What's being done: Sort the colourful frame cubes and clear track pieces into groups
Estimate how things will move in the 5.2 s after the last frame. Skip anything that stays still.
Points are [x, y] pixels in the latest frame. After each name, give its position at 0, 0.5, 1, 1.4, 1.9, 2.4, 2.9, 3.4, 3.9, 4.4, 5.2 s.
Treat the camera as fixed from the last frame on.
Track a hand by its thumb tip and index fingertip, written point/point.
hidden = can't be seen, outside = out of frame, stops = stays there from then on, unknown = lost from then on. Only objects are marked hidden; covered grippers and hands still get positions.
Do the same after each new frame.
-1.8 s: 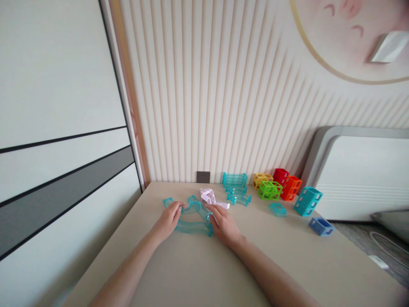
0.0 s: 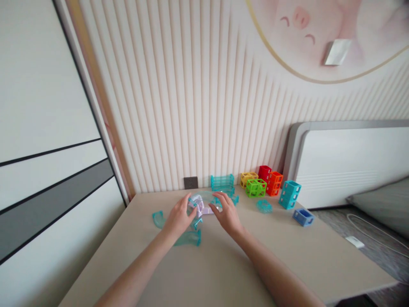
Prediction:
clear teal curved track piece: [204, 197] [225, 181] [226, 186] [226, 187] stops
left hand: [195, 207]/[192, 194] [219, 188]/[215, 182] [221, 191]/[217, 186] [220, 192]/[217, 187] [220, 194]/[216, 188] [220, 194]/[217, 189] [219, 190]/[216, 184] [183, 189]/[186, 188] [158, 212]/[159, 211] [157, 204]/[156, 204] [150, 199]/[153, 201]
right hand: [212, 204]/[212, 195] [230, 186]/[233, 177] [231, 191]/[232, 181] [231, 191]/[232, 182] [231, 191]/[232, 182] [231, 192]/[231, 183] [231, 190]/[234, 180] [219, 202]/[213, 203] [197, 241]/[191, 237] [197, 240]/[192, 236] [196, 241]/[190, 230]

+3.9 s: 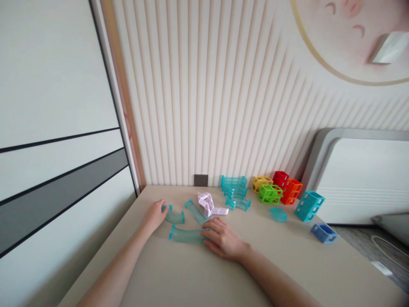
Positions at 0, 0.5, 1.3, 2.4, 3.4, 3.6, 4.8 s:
clear teal curved track piece: [173, 217] [173, 209] [168, 209] [221, 195] [240, 197] [242, 194] [240, 200]
left hand: [167, 207]/[168, 205] [167, 198]/[166, 198] [161, 193]/[164, 195] [218, 208]/[215, 204] [233, 204]/[229, 194] [236, 201]/[231, 192] [232, 205]/[228, 194]
right hand: [207, 242]/[201, 237] [207, 241]/[201, 236] [205, 242]/[199, 229] [219, 212]/[215, 210] [251, 191]/[246, 192] [246, 196]/[250, 188] [244, 202]/[248, 193]

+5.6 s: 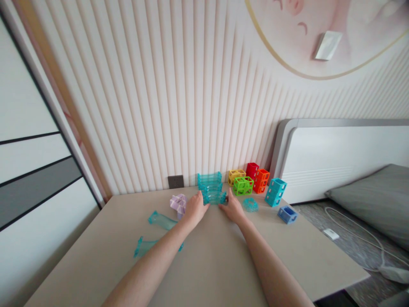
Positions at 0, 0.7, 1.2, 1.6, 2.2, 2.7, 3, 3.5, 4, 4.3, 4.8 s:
left hand: [207, 204]/[202, 196] [208, 204]/[202, 196] [209, 204]/[202, 200] [208, 203]/[202, 200] [191, 196]/[190, 188] [151, 220]/[155, 213] [148, 218]/[152, 214] [154, 212]/[159, 208] [208, 193]/[203, 193] stops
right hand: [220, 204]/[228, 187] [221, 203]/[227, 188] [220, 200]/[224, 200] [220, 203]/[225, 198] [221, 202]/[225, 197] [222, 199]/[222, 196] [225, 197]/[227, 191] [226, 190]/[226, 187] [215, 188]/[220, 187] stops

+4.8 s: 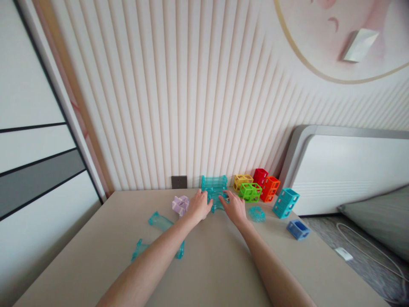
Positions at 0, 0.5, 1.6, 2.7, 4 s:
left hand: [211, 200]/[207, 197] [217, 208]/[212, 200] [213, 212]/[212, 202] [214, 214]/[206, 194] [211, 215]/[205, 195]
right hand: [221, 196]/[223, 192] [223, 198]/[224, 194] [227, 207]/[230, 203] [225, 208]/[228, 203] [225, 215]/[227, 201]

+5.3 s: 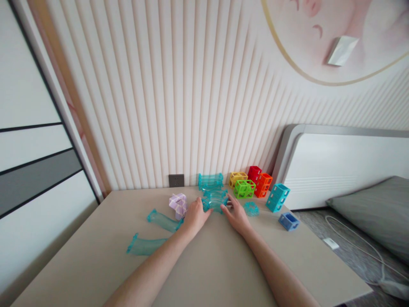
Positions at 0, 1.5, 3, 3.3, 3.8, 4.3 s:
left hand: [210, 209]/[202, 203] [197, 201]/[201, 199] [211, 202]/[206, 194] stops
right hand: [223, 204]/[225, 196] [223, 200]/[223, 193] [222, 200]/[223, 193] [222, 201]/[222, 192] [224, 184]/[225, 185] [217, 182]/[222, 184]

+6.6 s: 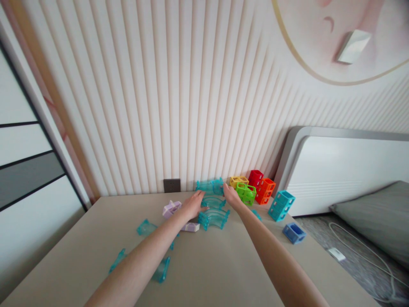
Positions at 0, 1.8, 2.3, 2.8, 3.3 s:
left hand: [207, 208]/[207, 194] [201, 192]/[201, 185] [200, 191]/[201, 185] [209, 205]/[208, 196] [208, 205]/[208, 196]

